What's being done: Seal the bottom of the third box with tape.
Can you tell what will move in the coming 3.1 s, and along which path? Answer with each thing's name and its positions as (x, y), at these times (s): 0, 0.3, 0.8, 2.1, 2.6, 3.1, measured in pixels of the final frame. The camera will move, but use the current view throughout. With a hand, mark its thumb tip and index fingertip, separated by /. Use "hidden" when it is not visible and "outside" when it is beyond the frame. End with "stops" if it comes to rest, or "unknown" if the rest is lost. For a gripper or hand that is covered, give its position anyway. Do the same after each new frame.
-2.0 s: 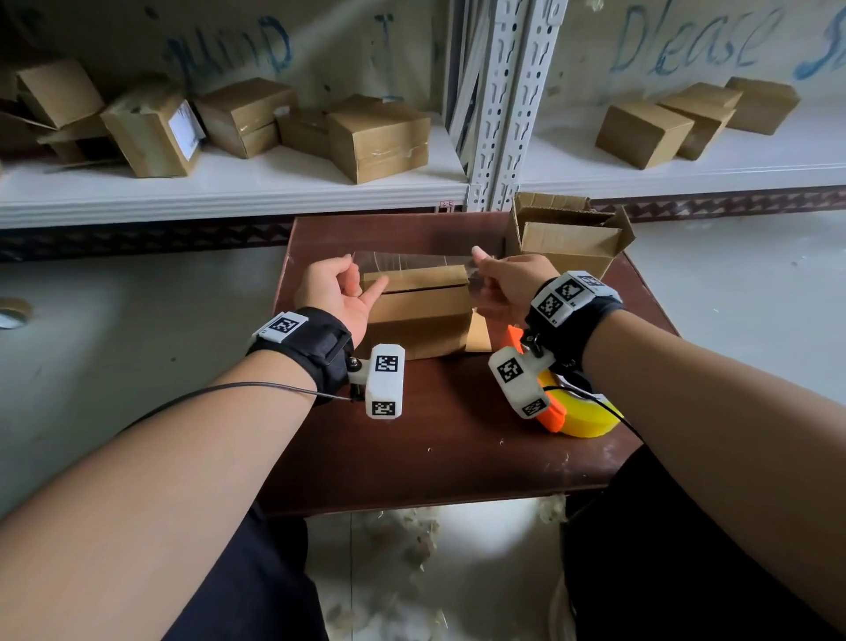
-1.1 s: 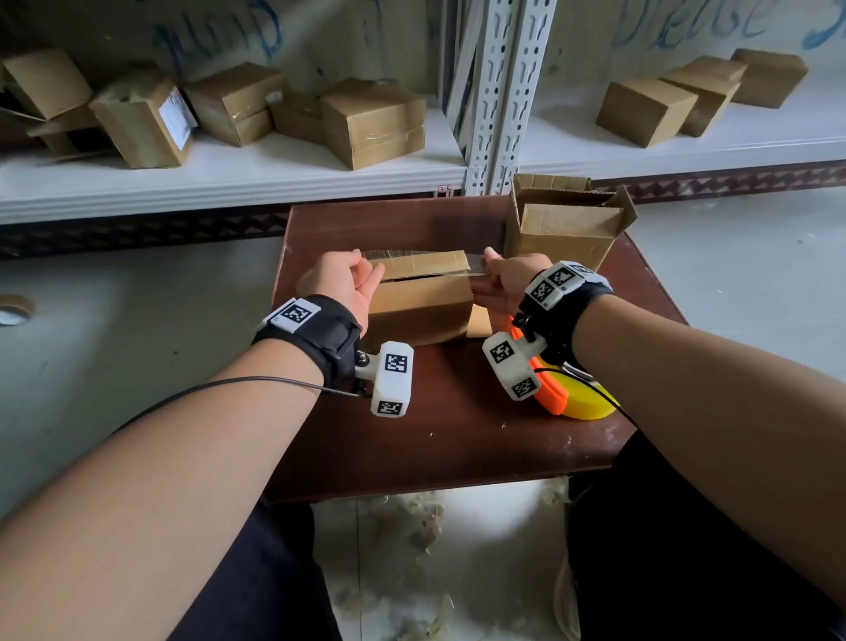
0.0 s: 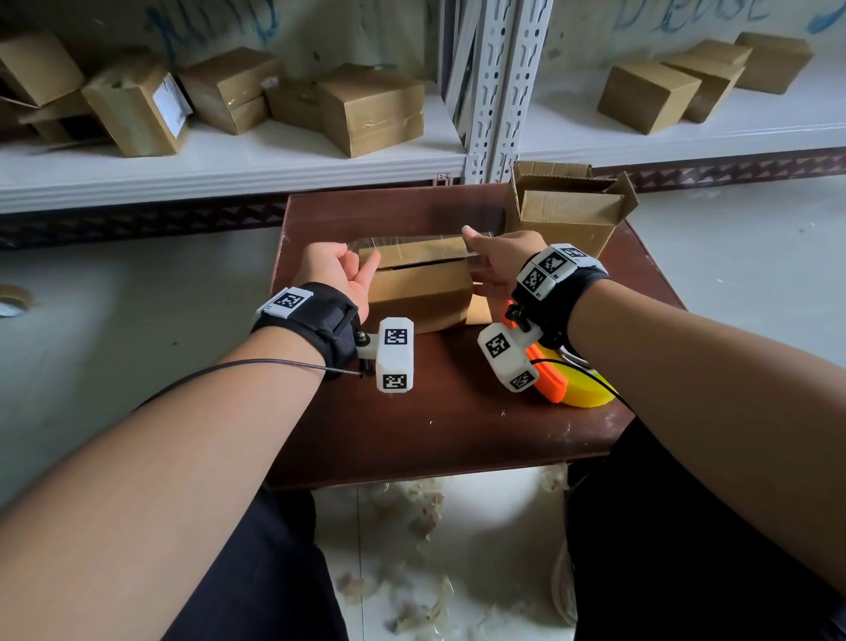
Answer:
strip of clear tape: (414, 248) (414, 251) (414, 254) (405, 267) stops
right hand: (463, 233)/(468, 251) (450, 245)/(465, 255) (451, 250)/(465, 258) (442, 255)/(461, 267) unknown

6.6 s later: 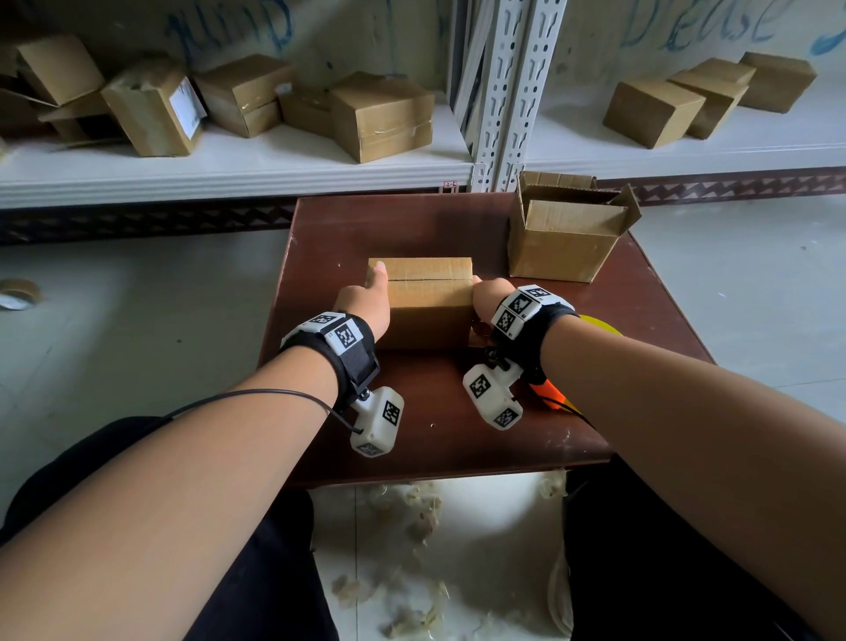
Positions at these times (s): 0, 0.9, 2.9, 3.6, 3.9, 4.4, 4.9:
small brown cardboard box: (423, 301) (424, 302) (417, 301) (417, 300) (420, 269) (419, 253) (422, 240)
left hand: (378, 259)/(367, 303) (379, 259)/(371, 304) (382, 259)/(358, 277) (371, 256)/(359, 294) (402, 230)/(367, 264) (418, 232)/(359, 280) (371, 207)/(341, 277)
right hand: (465, 298)/(482, 286) (471, 309)/(477, 288) (461, 282)/(467, 265) (438, 250)/(468, 286) (454, 212)/(466, 249) (431, 228)/(462, 241) (471, 210)/(488, 252)

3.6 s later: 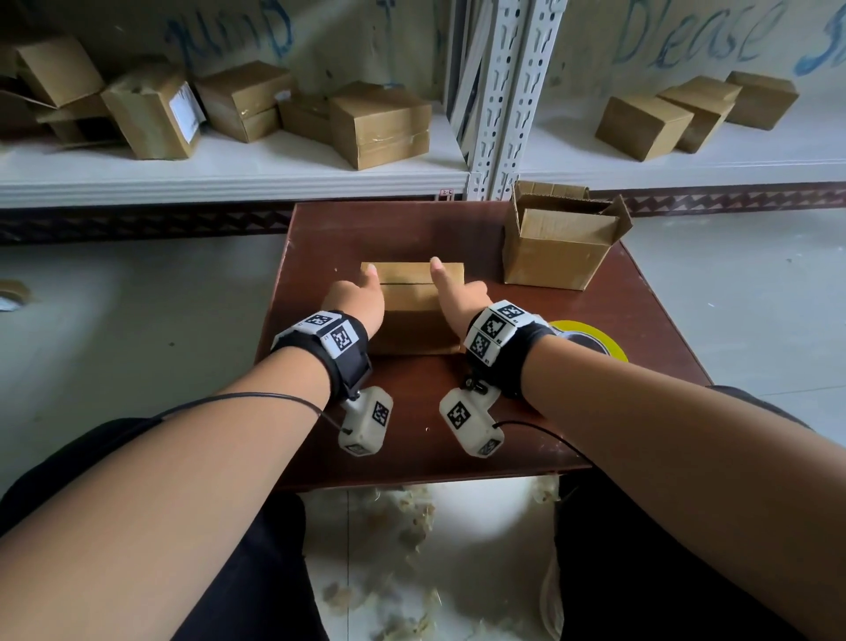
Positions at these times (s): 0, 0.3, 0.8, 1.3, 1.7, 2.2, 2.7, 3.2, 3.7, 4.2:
small brown cardboard box: (414, 305) (417, 274) (417, 258) (420, 245) (433, 258) (439, 238) (429, 239) (417, 226) (395, 219) (428, 216)
left hand: (369, 261)/(356, 298) (400, 236)/(364, 269) (416, 237)/(358, 283) (371, 212)/(340, 280) (432, 230)/(376, 267) (376, 206)/(353, 282) (382, 217)/(359, 286) (385, 194)/(348, 258) (377, 177)/(335, 189) (375, 185)/(338, 265)
right hand: (435, 256)/(464, 291) (451, 219)/(462, 255) (429, 233)/(459, 247) (468, 217)/(485, 258) (438, 230)/(493, 251) (495, 194)/(502, 219) (492, 188)/(482, 233) (481, 192)/(467, 216) (449, 217)/(462, 204) (469, 193)/(487, 178)

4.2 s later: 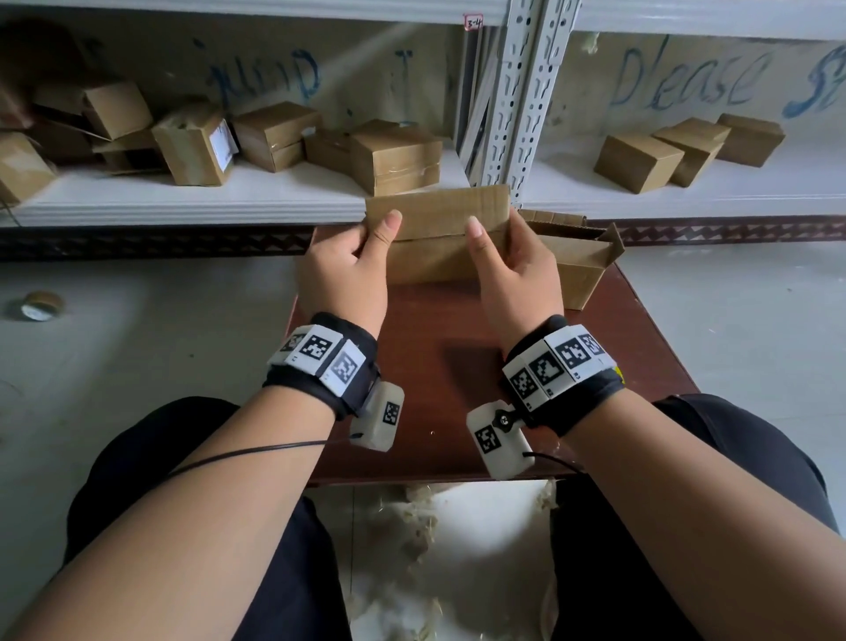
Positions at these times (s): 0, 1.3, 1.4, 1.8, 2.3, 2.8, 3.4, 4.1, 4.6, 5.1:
small brown cardboard box: (436, 235) (459, 242) (460, 246) (455, 266) (446, 266) (429, 276) (425, 260) (402, 230) (402, 235) (404, 242)
left hand: (392, 208)/(358, 275) (399, 254)/(416, 282) (402, 258)/(430, 282) (388, 263)/(434, 288) (395, 286)/(422, 293) (390, 281)/(414, 298) (382, 248)/(383, 268) (329, 200)/(340, 223) (328, 201)/(337, 236) (334, 197)/(344, 232)
right hand: (471, 216)/(488, 205) (400, 271)/(431, 206) (402, 271)/(420, 214) (424, 257)/(421, 238) (427, 253)/(428, 231) (429, 266)/(422, 235) (477, 230)/(479, 234) (464, 241)/(463, 242) stops

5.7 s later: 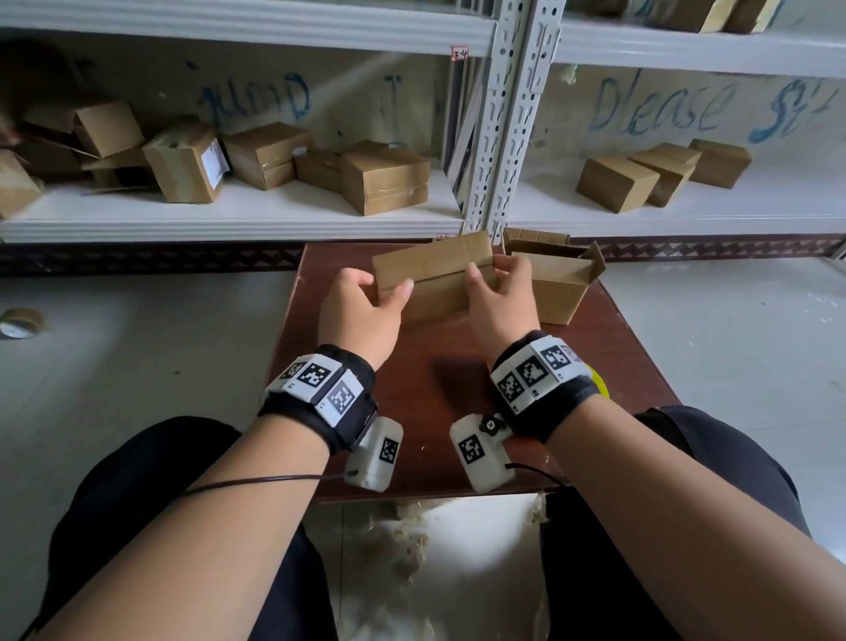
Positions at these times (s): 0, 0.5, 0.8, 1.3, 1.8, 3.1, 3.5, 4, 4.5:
small brown cardboard box: (434, 278) (442, 309) (429, 303) (418, 291) (406, 287) (430, 271) (421, 264) stops
left hand: (403, 279)/(377, 284) (381, 296)/(378, 327) (377, 260)/(389, 286) (406, 246)/(372, 213) (391, 248)/(362, 217) (382, 258)/(371, 290) (373, 246)/(358, 255) (358, 244)/(348, 251) (394, 262)/(352, 249)
right hand: (474, 262)/(488, 260) (409, 289)/(441, 239) (438, 262)/(474, 242) (455, 249)/(481, 257) (434, 261)/(471, 269) (477, 231)/(477, 251) (458, 247)/(482, 250) (457, 251)/(479, 255) (434, 265)/(479, 253)

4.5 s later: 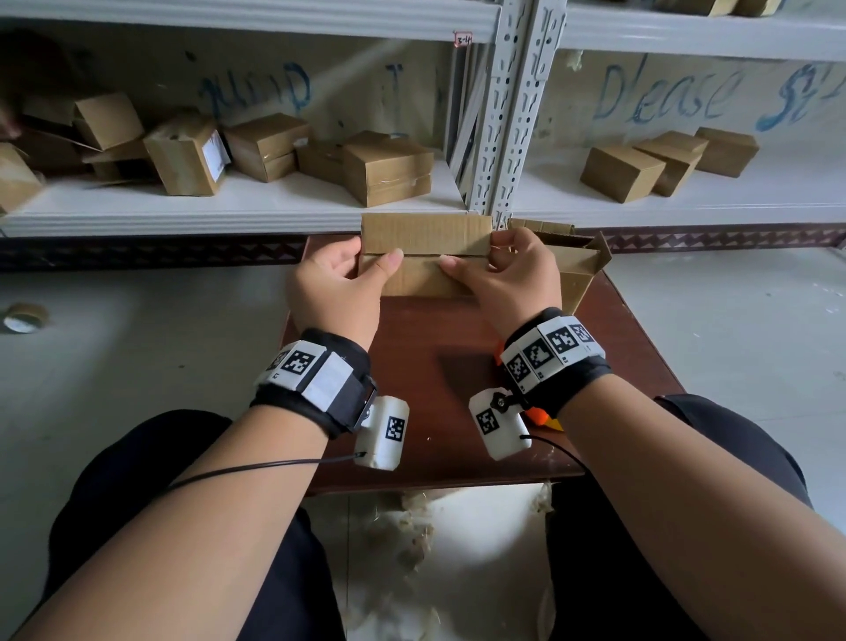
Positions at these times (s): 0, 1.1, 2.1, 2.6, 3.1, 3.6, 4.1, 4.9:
small brown cardboard box: (426, 255) (416, 255) (431, 314) (417, 255) (406, 253) (419, 284) (419, 310) (416, 325)
left hand: (399, 251)/(357, 239) (344, 228)/(356, 247) (378, 287)/(370, 315) (302, 233)/(333, 255) (294, 200)/(327, 217) (311, 213)/(335, 232) (346, 236)/(356, 260) (371, 269)/(369, 288)
right hand: (439, 255)/(485, 242) (476, 232)/(476, 253) (474, 273)/(476, 280) (473, 261)/(496, 228) (454, 249)/(450, 248) (485, 262)/(464, 276) (478, 253)/(466, 292) (462, 266)/(477, 295)

